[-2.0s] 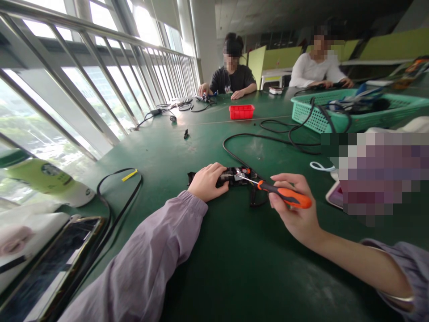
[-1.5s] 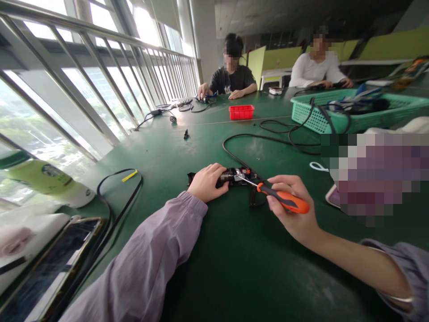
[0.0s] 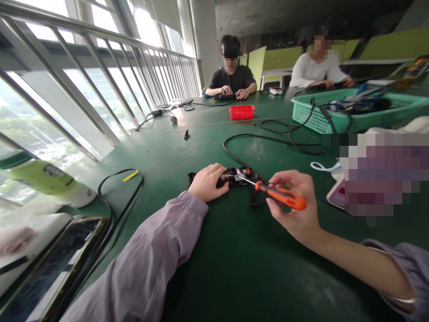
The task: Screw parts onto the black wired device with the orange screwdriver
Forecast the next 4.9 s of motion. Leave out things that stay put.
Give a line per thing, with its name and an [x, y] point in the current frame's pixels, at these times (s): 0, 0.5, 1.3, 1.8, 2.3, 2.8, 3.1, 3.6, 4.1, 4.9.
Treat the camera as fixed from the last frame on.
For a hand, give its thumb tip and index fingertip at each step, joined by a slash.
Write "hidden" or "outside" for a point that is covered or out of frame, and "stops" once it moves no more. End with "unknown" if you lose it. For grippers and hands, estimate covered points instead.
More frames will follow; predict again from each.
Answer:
right hand: [267, 200]/[278, 180] [269, 199]/[280, 180] [265, 201]/[269, 188] [265, 201]/[268, 189] [266, 201]/[270, 187] [265, 201]/[270, 186] [264, 202]/[267, 186] [264, 200]/[269, 184] [263, 203]/[266, 191] [266, 198]/[273, 179]

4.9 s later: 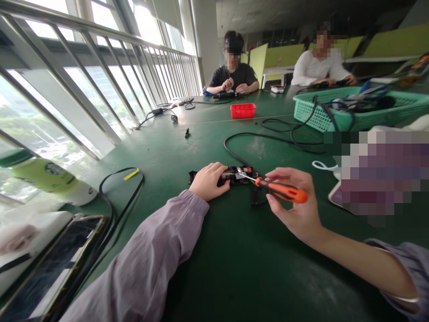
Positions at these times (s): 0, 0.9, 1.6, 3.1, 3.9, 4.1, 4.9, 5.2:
orange and black screwdriver: [273, 187] [197, 236] [216, 244] [287, 195] [290, 177] [292, 176] [289, 183] [288, 192]
right hand: [267, 197]/[274, 177] [252, 220]/[236, 208] [223, 243]/[214, 241] [273, 193]/[276, 190] [278, 181]/[284, 171] [282, 178]/[285, 170] [276, 185]/[283, 175] [275, 188]/[278, 184]

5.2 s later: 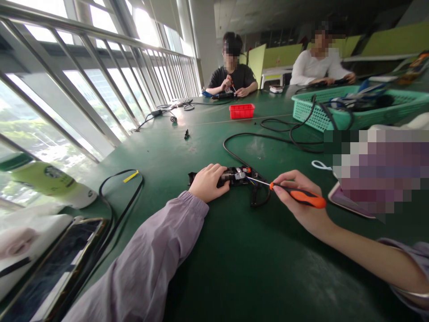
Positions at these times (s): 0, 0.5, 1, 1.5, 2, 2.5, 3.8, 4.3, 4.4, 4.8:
orange and black screwdriver: [287, 192] [287, 191] [287, 192] [287, 192] [287, 182] [286, 193] [288, 196] stops
right hand: [274, 188]/[277, 185] [275, 188]/[279, 178] [275, 190]/[280, 177] [276, 189]/[283, 173] [276, 188]/[286, 173] [275, 191]/[274, 190] [278, 193]/[277, 194] [285, 190]/[278, 189] [288, 191]/[278, 189] [281, 191]/[278, 188]

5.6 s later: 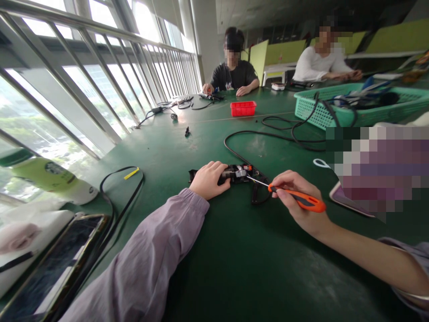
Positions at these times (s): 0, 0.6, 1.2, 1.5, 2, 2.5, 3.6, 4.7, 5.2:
orange and black screwdriver: [287, 193] [287, 186] [251, 144] [257, 155] [263, 152] hidden [270, 156] stops
right hand: [276, 191]/[275, 190] [275, 184]/[276, 183] [237, 148]/[246, 152] [248, 167]/[252, 165] [258, 131]/[256, 154] unknown

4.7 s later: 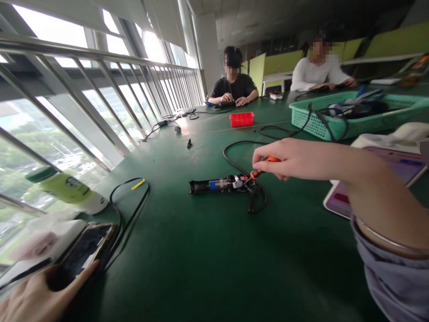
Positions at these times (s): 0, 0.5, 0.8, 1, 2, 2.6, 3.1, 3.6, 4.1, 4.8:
right hand: [255, 168]/[265, 177] [254, 167]/[263, 175] [253, 165]/[264, 175] [257, 167]/[258, 170] [262, 161]/[269, 169] [266, 171]/[263, 171] [262, 171]/[260, 174] [275, 170]/[262, 166] [273, 169]/[262, 167] [260, 174]/[263, 176]

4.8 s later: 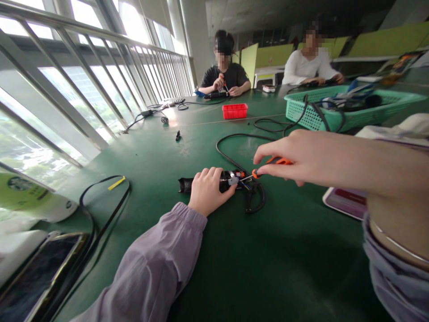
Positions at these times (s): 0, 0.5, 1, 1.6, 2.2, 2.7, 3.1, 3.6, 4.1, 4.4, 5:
orange and black screwdriver: [265, 169] [260, 170] [262, 167] [267, 166] [258, 163] [262, 166] [264, 165] [269, 166] [264, 167] [262, 168] [274, 193]
right hand: [262, 170]/[263, 173] [257, 165]/[260, 174] [270, 170]/[255, 167] [281, 167]/[263, 163] [262, 168]/[248, 157] [268, 166]/[258, 161] [270, 165]/[260, 159] [278, 170]/[271, 169] [265, 173]/[265, 173] [259, 173]/[262, 175] [275, 193]/[273, 192]

